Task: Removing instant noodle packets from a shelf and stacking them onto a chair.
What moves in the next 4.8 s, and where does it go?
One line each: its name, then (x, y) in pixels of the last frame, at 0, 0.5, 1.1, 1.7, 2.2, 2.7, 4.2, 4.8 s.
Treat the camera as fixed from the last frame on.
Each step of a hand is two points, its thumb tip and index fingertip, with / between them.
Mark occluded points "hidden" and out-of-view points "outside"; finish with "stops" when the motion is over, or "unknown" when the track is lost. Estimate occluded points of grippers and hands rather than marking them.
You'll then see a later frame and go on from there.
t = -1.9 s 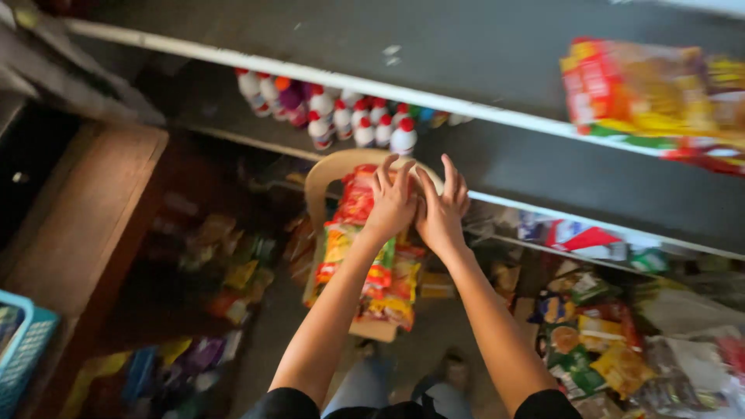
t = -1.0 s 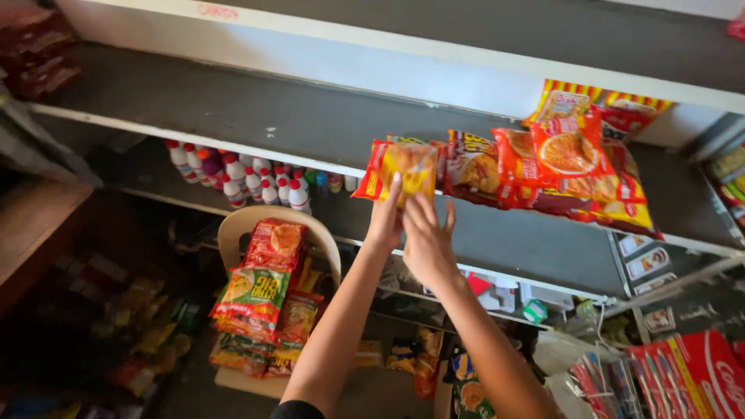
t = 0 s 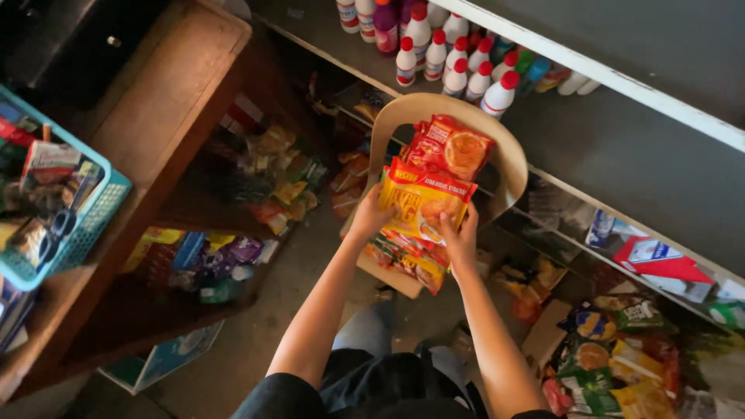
yellow Xtra Big noodle packet: (425, 203) (422, 203) (420, 191) (411, 221) stops
dark red Xtra Big noodle packet: outside outside outside outside outside outside (530, 272) (463, 144)
left hand: (399, 207)/(388, 182) (410, 225)/(415, 191) (417, 213)/(401, 175) (443, 188)/(446, 149) (463, 186)/(469, 146) (712, 229)/outside (502, 249)/(502, 237) (427, 160)/(422, 129)
right hand: (444, 213)/(458, 199) (429, 225)/(443, 201) (436, 206)/(454, 189) (455, 178)/(473, 149) (468, 187)/(476, 151) outside (551, 267)/(548, 248) (468, 161)/(497, 136)

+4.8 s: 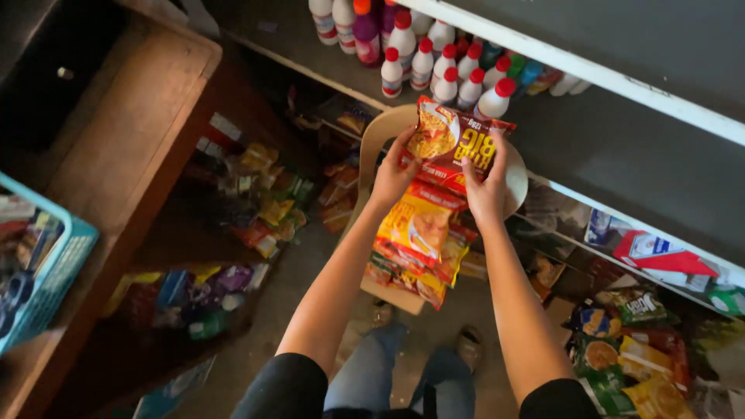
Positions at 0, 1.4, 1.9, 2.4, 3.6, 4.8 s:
dark red Xtra Big noodle packet: (460, 142) (443, 155) stops
green Xtra Big noodle packet: hidden outside outside (639, 190) (413, 202) (410, 204)
left hand: (421, 160)/(414, 128) (704, 179)/outside (719, 119)/outside (584, 156)/(596, 139) (384, 223)/(382, 196) (719, 210)/(701, 175)
right hand: (464, 159)/(493, 131) outside (698, 203)/outside (717, 192)/(680, 170) (425, 220)/(443, 198) outside

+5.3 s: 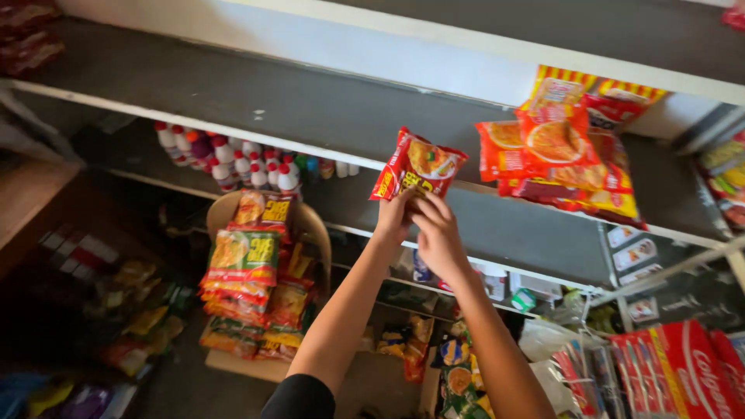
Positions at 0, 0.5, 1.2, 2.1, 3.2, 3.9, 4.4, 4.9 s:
red Xtra Big noodle packet: (419, 166) (325, 220) (292, 194) (266, 202) stops
orange pancit canton packet: (554, 137) (554, 137) (554, 137) (554, 137) (530, 156) (427, 116) (444, 111) (384, 144)
orange pancit canton packet: (503, 149) (503, 149) (503, 149) (503, 149) (483, 162) (383, 127) (386, 132) (379, 123)
yellow Xtra Big noodle packet: (584, 176) hidden hidden hidden (559, 187) (457, 143) (458, 142) (457, 115)
dark red Xtra Big noodle packet: hidden hidden hidden hidden (516, 214) (413, 173) (415, 170) (416, 134)
small yellow noodle packet: (612, 203) hidden hidden hidden (578, 222) (486, 156) (487, 162) (491, 162)
left hand: (413, 186)/(413, 178) (314, 227)/(321, 219) (282, 219)/(267, 190) (317, 205)/(313, 170) (511, 225)/(531, 177) (421, 155)/(410, 118) (429, 132)/(431, 118) (372, 189)/(362, 193)
right hand: (425, 231)/(413, 206) (345, 221)/(352, 207) (303, 207)/(323, 183) (326, 206)/(321, 175) (597, 189)/(608, 175) (472, 159)/(475, 141) (483, 152)/(487, 132) (468, 196)/(471, 181)

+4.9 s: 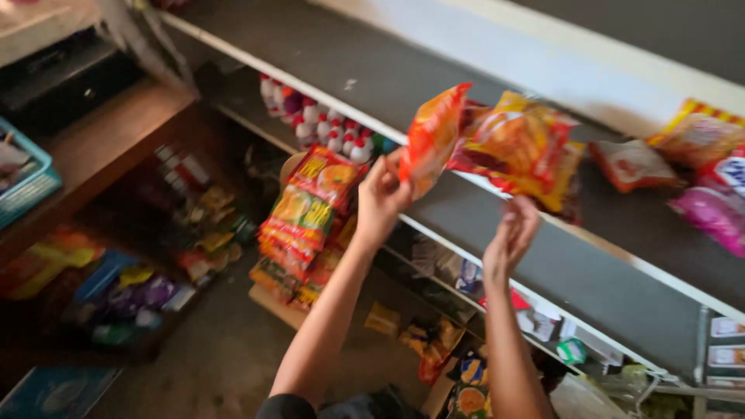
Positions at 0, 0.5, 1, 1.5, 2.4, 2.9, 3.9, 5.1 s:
orange pancit canton packet: (433, 137) (350, 204) (335, 168) (325, 170) (325, 170) (325, 170) hidden hidden
orange pancit canton packet: (439, 120) (434, 110) (434, 110) (434, 110) (388, 171) (352, 178) (348, 166) (318, 157)
yellow Xtra Big noodle packet: (518, 137) (518, 137) (518, 137) (518, 137) (518, 137) (518, 137) (518, 137) (476, 157)
left hand: (410, 179)/(399, 180) (322, 234)/(323, 219) (327, 203)/(328, 177) (346, 188)/(344, 157) (382, 177)/(384, 159) (339, 179)/(340, 165) (346, 184)/(335, 157) (463, 165)/(477, 165)
right hand: (509, 215)/(517, 202) (355, 207)/(366, 197) (338, 175)/(361, 153) (354, 175)/(354, 164) (384, 230)/(378, 210) (360, 184)/(378, 174) (355, 176)/(373, 158) (465, 233)/(464, 202)

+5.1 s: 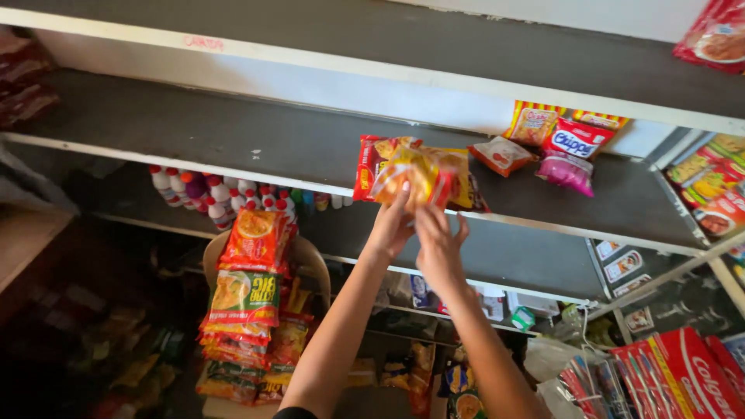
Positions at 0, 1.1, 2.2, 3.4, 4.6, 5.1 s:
yellow Xtra Big noodle packet: (413, 178) (258, 281) (231, 263) (242, 266) hidden hidden
dark red Xtra Big noodle packet: (382, 163) (382, 163) (382, 163) (361, 194) (240, 268) (230, 268)
left hand: (404, 188)/(414, 184) (252, 297)/(253, 280) (268, 271)/(255, 244) (364, 211)/(368, 207) (244, 281)/(229, 251) (271, 261)/(256, 232)
right hand: (429, 247)/(417, 220) (291, 302)/(297, 293) (283, 276)/(279, 262) (389, 248)/(378, 230) (266, 281)/(295, 257) (288, 264)/(295, 239)

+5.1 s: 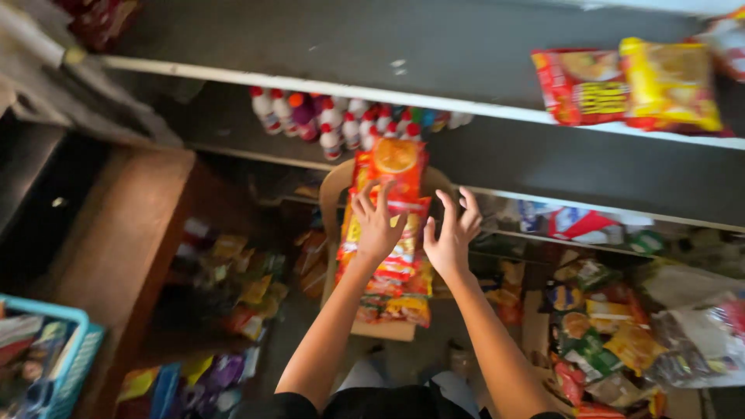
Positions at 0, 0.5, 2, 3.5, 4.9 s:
red Xtra Big noodle packet: (582, 85) (582, 85) (399, 157) (388, 157) (388, 157)
small yellow noodle packet: (670, 85) (670, 85) (670, 85) (670, 85) (585, 100)
dark red noodle packet: (681, 128) (681, 128) (681, 128) (681, 128) (636, 111)
left hand: (405, 214)/(391, 181) (537, 183)/(539, 141) (408, 239)/(384, 202) (410, 227)/(377, 185) (597, 125)/(583, 97)
right hand: (431, 219)/(445, 191) (567, 178)/(576, 142) (414, 157)/(427, 141) (401, 200)/(393, 173) (597, 155)/(613, 129)

